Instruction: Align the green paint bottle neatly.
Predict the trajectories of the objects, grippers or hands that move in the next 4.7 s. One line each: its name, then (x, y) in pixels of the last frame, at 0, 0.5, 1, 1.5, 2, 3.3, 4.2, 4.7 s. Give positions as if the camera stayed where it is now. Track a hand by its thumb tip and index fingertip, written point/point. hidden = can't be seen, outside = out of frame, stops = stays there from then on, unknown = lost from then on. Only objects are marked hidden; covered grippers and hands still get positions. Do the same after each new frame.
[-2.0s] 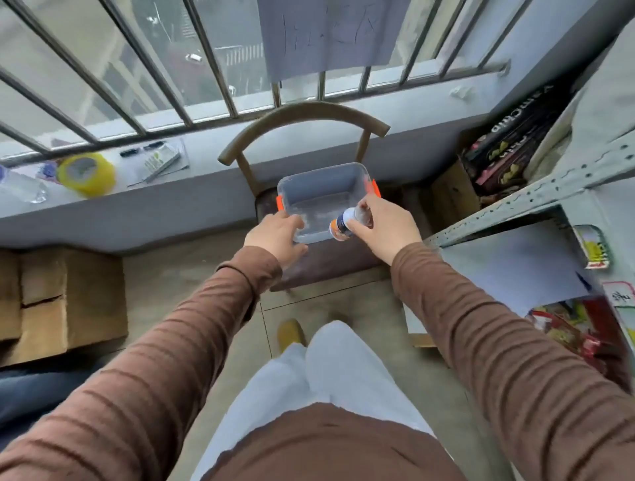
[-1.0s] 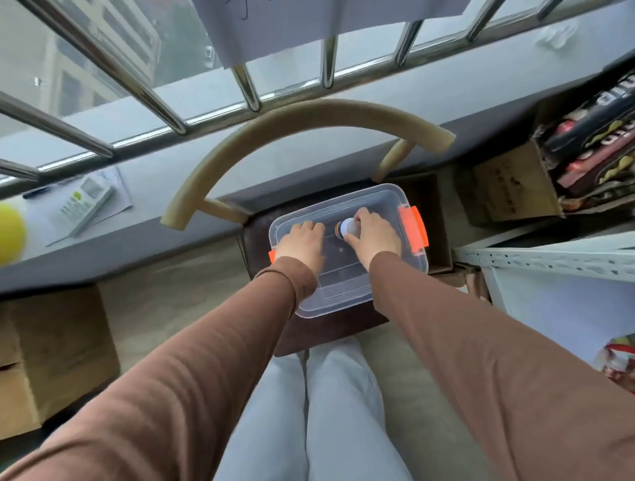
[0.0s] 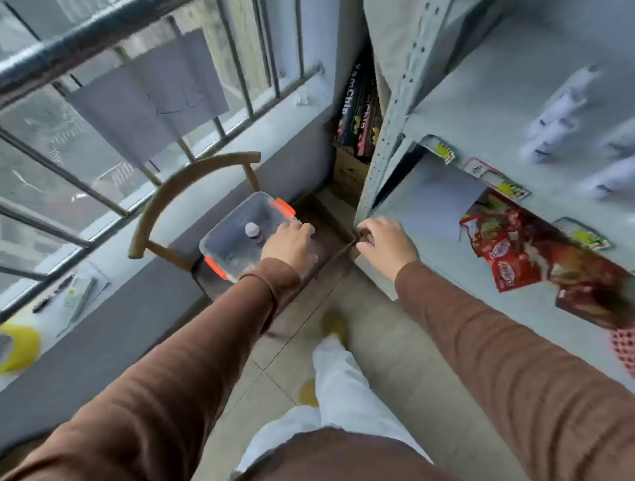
left hand: (313, 254)/(310, 235) (593, 338)/(594, 303) outside outside outside outside outside outside
right hand: (361, 241)/(361, 228) outside outside outside outside outside outside outside

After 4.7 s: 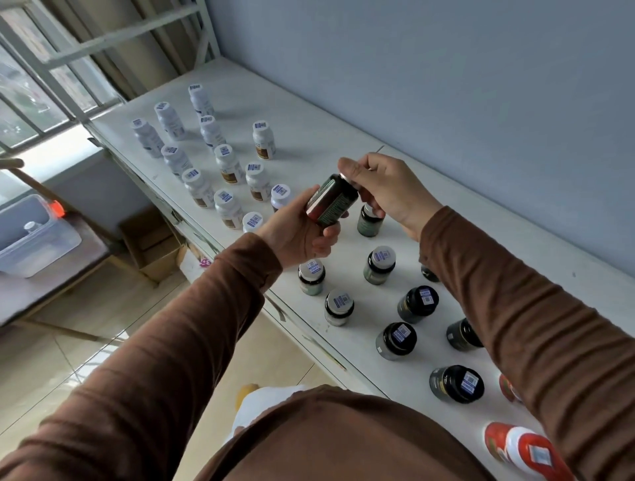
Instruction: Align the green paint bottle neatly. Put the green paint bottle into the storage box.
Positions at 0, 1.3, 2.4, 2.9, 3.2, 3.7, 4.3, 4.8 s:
green bottle with silver cap: (332, 200) (342, 246) stops
green bottle with silver cap: (370, 220) (370, 220) (357, 174) (368, 196) (366, 203) (234, 180) outside outside
left hand: (323, 188)/(348, 218) (346, 213)/(346, 191) (349, 173)/(368, 197) (348, 192)/(352, 183) (342, 204)/(341, 194) (215, 191)/(213, 178) outside outside
right hand: (340, 158)/(350, 183) (377, 210)/(373, 191) (368, 131)/(375, 156) (377, 192)/(376, 175) (369, 202)/(369, 185) (236, 173)/(232, 152) outside outside

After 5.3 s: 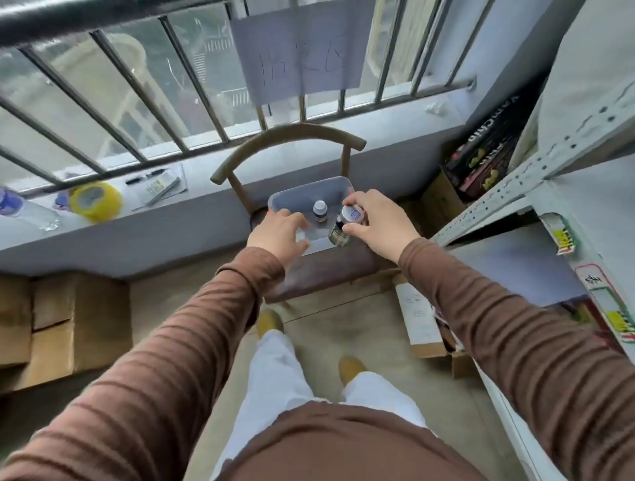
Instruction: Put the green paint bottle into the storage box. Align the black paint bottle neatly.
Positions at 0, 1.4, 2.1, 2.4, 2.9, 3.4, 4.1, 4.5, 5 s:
green bottle with silver cap: (345, 225) (300, 221) (300, 221) (300, 221) hidden hidden hidden hidden hidden
left hand: (308, 240)/(305, 227) (287, 209)/(293, 203) (432, 357)/(462, 331) outside outside outside outside unknown
right hand: (344, 228)/(346, 207) (316, 217)/(321, 203) (475, 435)/(511, 421) outside outside outside outside unknown

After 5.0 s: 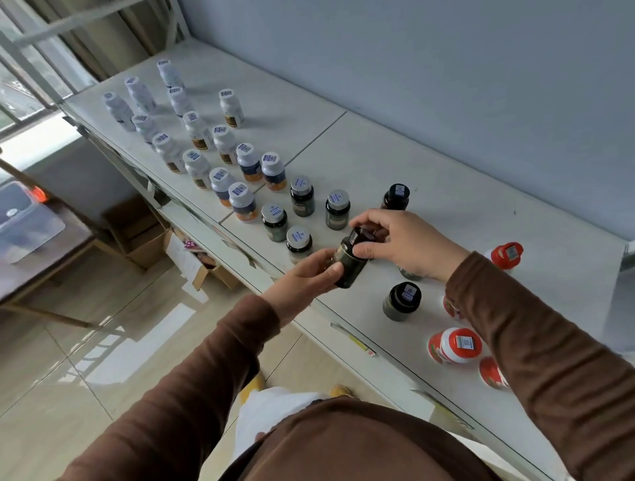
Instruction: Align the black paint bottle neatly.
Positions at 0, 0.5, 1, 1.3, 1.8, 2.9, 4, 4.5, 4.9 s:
black bottle with black cap: (351, 258) (351, 273) stops
black bottle with black cap: (368, 237) (368, 237) (371, 239) (375, 188) (373, 186) (373, 240) stops
black bottle with black cap: (395, 199) (395, 199) (395, 199) (395, 199) (395, 199) (395, 199) (381, 137) (375, 151) (248, 175)
left hand: (341, 266)/(350, 258) (334, 267)/(338, 236) (349, 237)/(346, 215) (368, 191)/(366, 189) (360, 174)/(378, 191) (386, 182)/(387, 155) (371, 133)/(390, 162) (364, 164)/(371, 156) (244, 211)/(240, 177)
right hand: (351, 250)/(349, 229) (349, 277)/(340, 249) (380, 237)/(361, 219) (376, 167)/(389, 169) (379, 156)/(391, 166) (407, 197)/(410, 162) (398, 91)/(402, 117) (377, 122)/(383, 125) (244, 158)/(257, 145)

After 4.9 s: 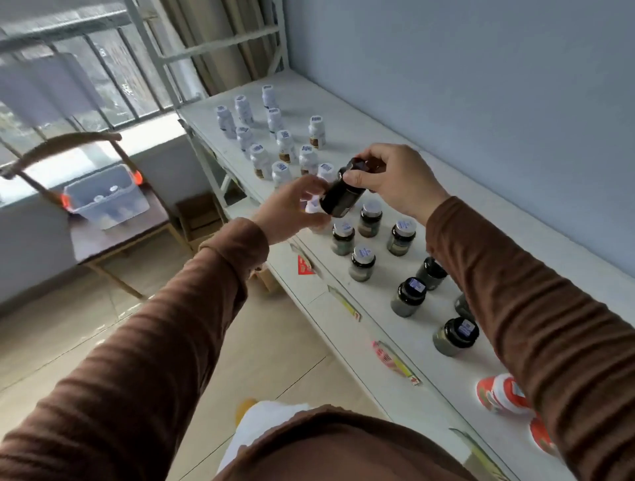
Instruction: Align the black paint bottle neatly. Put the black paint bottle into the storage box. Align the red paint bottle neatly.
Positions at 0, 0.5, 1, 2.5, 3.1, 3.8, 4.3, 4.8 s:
black bottle with black cap: (344, 189) (113, 206) (52, 182) (116, 191) (114, 190) (111, 193) (111, 193) hidden
left hand: (327, 220)/(328, 190) (109, 249)/(104, 224) (47, 218)/(43, 204) (85, 193)/(88, 188) (87, 191)/(90, 187) (76, 192)/(87, 179) (165, 237)/(181, 210) (277, 266)/(293, 235)
right hand: (342, 175)/(352, 166) (116, 203)/(125, 184) (52, 183)/(57, 171) (111, 190)/(115, 184) (109, 186)/(115, 181) (107, 198)/(123, 189) (184, 253)/(204, 239) (307, 279)/(327, 262)

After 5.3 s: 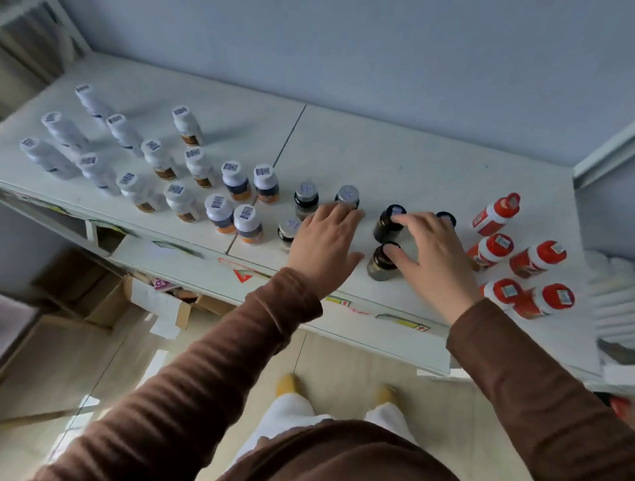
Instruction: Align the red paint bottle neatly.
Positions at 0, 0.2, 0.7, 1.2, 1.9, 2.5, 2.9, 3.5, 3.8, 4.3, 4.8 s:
red and white bottle: (490, 252) (490, 252) (490, 252) (490, 252) (490, 252) (495, 252) (496, 230) (521, 218) (509, 239) (497, 254) (497, 254)
left hand: (360, 252)/(359, 212) (404, 254)/(399, 213) (489, 311)/(474, 281) (519, 302)/(499, 283) (507, 314)/(493, 284) (489, 259)/(480, 231) (507, 250)/(486, 220) (522, 215)/(516, 212) (491, 236)/(497, 214) (490, 224)/(490, 205) (493, 215)/(485, 192)
right hand: (389, 249)/(396, 221) (430, 251)/(432, 224) (509, 300)/(495, 273) (529, 271)/(526, 270) (511, 295)/(502, 271) (520, 251)/(510, 224) (522, 225)/(513, 206) (556, 187)/(538, 188) (519, 234)/(508, 215) (513, 230)/(500, 213) (513, 211)/(505, 194)

